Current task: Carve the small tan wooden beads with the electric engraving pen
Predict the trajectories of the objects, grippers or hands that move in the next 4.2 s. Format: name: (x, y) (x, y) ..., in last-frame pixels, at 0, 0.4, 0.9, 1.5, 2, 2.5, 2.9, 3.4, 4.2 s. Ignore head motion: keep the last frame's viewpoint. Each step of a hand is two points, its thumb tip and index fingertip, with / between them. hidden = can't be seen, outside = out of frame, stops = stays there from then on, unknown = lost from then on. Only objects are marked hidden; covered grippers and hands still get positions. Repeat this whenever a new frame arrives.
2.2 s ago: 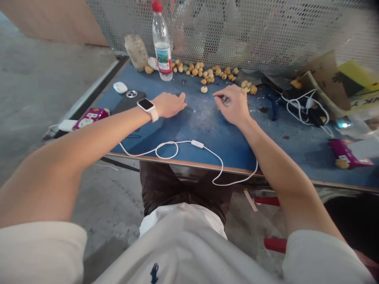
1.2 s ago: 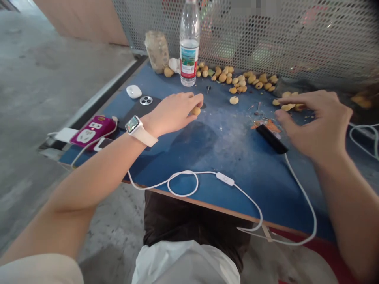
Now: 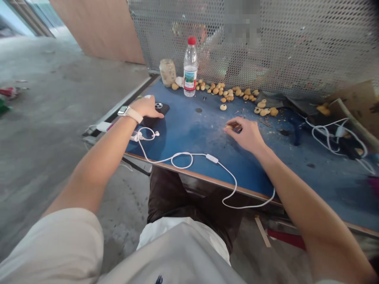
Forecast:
black smartphone: hidden (175, 92) (177, 95) (183, 98) (183, 100) (183, 102) (180, 103) stops
right hand: (221, 128)/(224, 126) (220, 128)/(223, 123) (220, 128)/(224, 123) (221, 127)/(224, 123) (220, 128)/(224, 123) (219, 128)/(223, 123) (220, 129)/(223, 123) (219, 129)/(222, 124) (185, 135)/(182, 125)

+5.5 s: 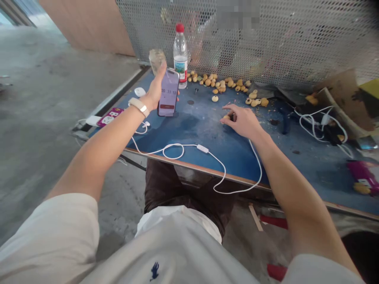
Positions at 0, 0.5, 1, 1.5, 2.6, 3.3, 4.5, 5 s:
black smartphone: (168, 93) (163, 92) (155, 101) (148, 108) stops
black electric engraving pen: (232, 117) (232, 117) (232, 117) (232, 117) (232, 117) hidden (236, 115) (207, 136)
small tan wooden bead: (224, 119) (224, 117) (223, 115) (222, 113) (216, 115) (220, 111) (206, 101) (204, 103)
left hand: (160, 52)/(178, 84) (171, 62)/(174, 83) (176, 98)/(154, 93) (219, 117)/(221, 111) (218, 120)/(219, 116) (226, 115)/(222, 114) (206, 106)/(208, 102) (208, 106)/(205, 102)
right hand: (220, 120)/(220, 111) (220, 122)/(220, 118) (220, 122)/(222, 119) (215, 119)/(224, 112) (219, 115)/(219, 117) (217, 112)/(222, 112) (225, 117)/(229, 115) (199, 148)/(206, 145)

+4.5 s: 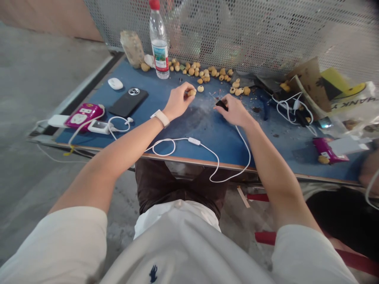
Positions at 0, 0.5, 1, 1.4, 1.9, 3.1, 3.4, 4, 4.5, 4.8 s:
black electric engraving pen: (223, 105) (199, 127) (211, 115) (218, 107) (216, 108) (215, 109) (215, 109) (214, 110) (200, 129) (199, 129)
small tan wooden bead: (192, 92) (190, 95) (194, 95) (197, 102) stops
left hand: (193, 98)/(194, 93) (195, 97)/(191, 94) (199, 97)/(197, 91) (202, 108)/(200, 98) (201, 112)/(201, 101) (203, 111)/(200, 101) (202, 112)/(201, 102) stops
right hand: (212, 108)/(215, 105) (191, 141)/(197, 138) (198, 124)/(209, 124) (208, 104)/(212, 114) (207, 107)/(210, 113) (206, 110)/(209, 115) (207, 108)/(209, 114) (206, 110)/(210, 116) (190, 141)/(204, 135) (191, 141)/(198, 140)

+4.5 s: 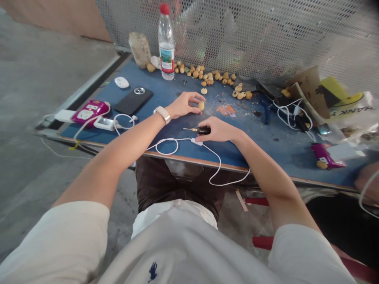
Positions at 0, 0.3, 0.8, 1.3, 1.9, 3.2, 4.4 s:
black electric engraving pen: (203, 129) (202, 129) (210, 124) (225, 108) (217, 114) (217, 114) (234, 118)
white cable with inline switch: (197, 141) (197, 141) (197, 141) (197, 141) (197, 141) (197, 141) (205, 147)
small tan wooden bead: (201, 105) (201, 106) (200, 105) (208, 108) (207, 117) (208, 116) (219, 119)
left hand: (203, 114)/(203, 102) (202, 114)/(203, 102) (202, 113)/(201, 101) (208, 116)/(208, 104) (133, 113)/(138, 111) (122, 126)/(129, 135) (194, 148)/(202, 143)
right hand: (193, 141)/(206, 136) (193, 141)/(200, 140) (200, 132)/(209, 129) (209, 110)/(214, 109) (205, 116)/(207, 115) (205, 118)/(206, 117) (221, 114)/(222, 115)

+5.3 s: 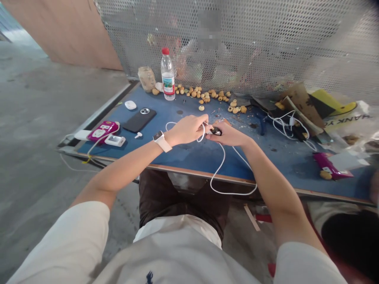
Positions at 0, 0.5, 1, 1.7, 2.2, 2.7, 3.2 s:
black electric engraving pen: (216, 131) (218, 131) (220, 131) (216, 125) (224, 131) (229, 129) (232, 123)
white cable with inline switch: (207, 133) (207, 129) (205, 124) (208, 127) (227, 116) (234, 111) (231, 111)
left hand: (206, 125)/(205, 127) (201, 116)/(202, 121) (205, 111)/(202, 117) (209, 108)/(206, 116) (239, 103)/(233, 104) (230, 100)/(232, 98) (252, 123)/(239, 115)
right hand: (201, 139)/(211, 138) (206, 137)/(214, 137) (209, 139)/(211, 138) (199, 129)/(208, 127) (226, 108)/(218, 114) (222, 104)/(224, 110) (241, 93)/(226, 107)

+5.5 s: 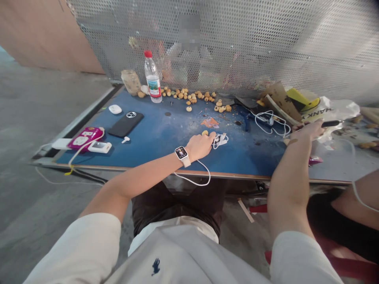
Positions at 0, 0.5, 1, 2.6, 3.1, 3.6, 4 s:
black electric engraving pen: (329, 124) (279, 117) hidden (300, 119) hidden hidden hidden
white cable with inline switch: (220, 140) (220, 140) (217, 138) (287, 120) hidden hidden hidden
small tan wooden bead: (205, 133) (205, 133) (205, 133) (205, 133) (205, 133) (205, 133) (201, 118)
left hand: (207, 143)/(211, 136) (207, 143)/(211, 137) (204, 141)/(208, 135) (192, 135)/(195, 125) (192, 135)/(195, 127) (191, 135)/(194, 127) (180, 126)/(179, 117)
right hand: (319, 98)/(315, 112) (270, 119)/(279, 119) (243, 113)/(243, 109) (298, 104)/(295, 114) unknown

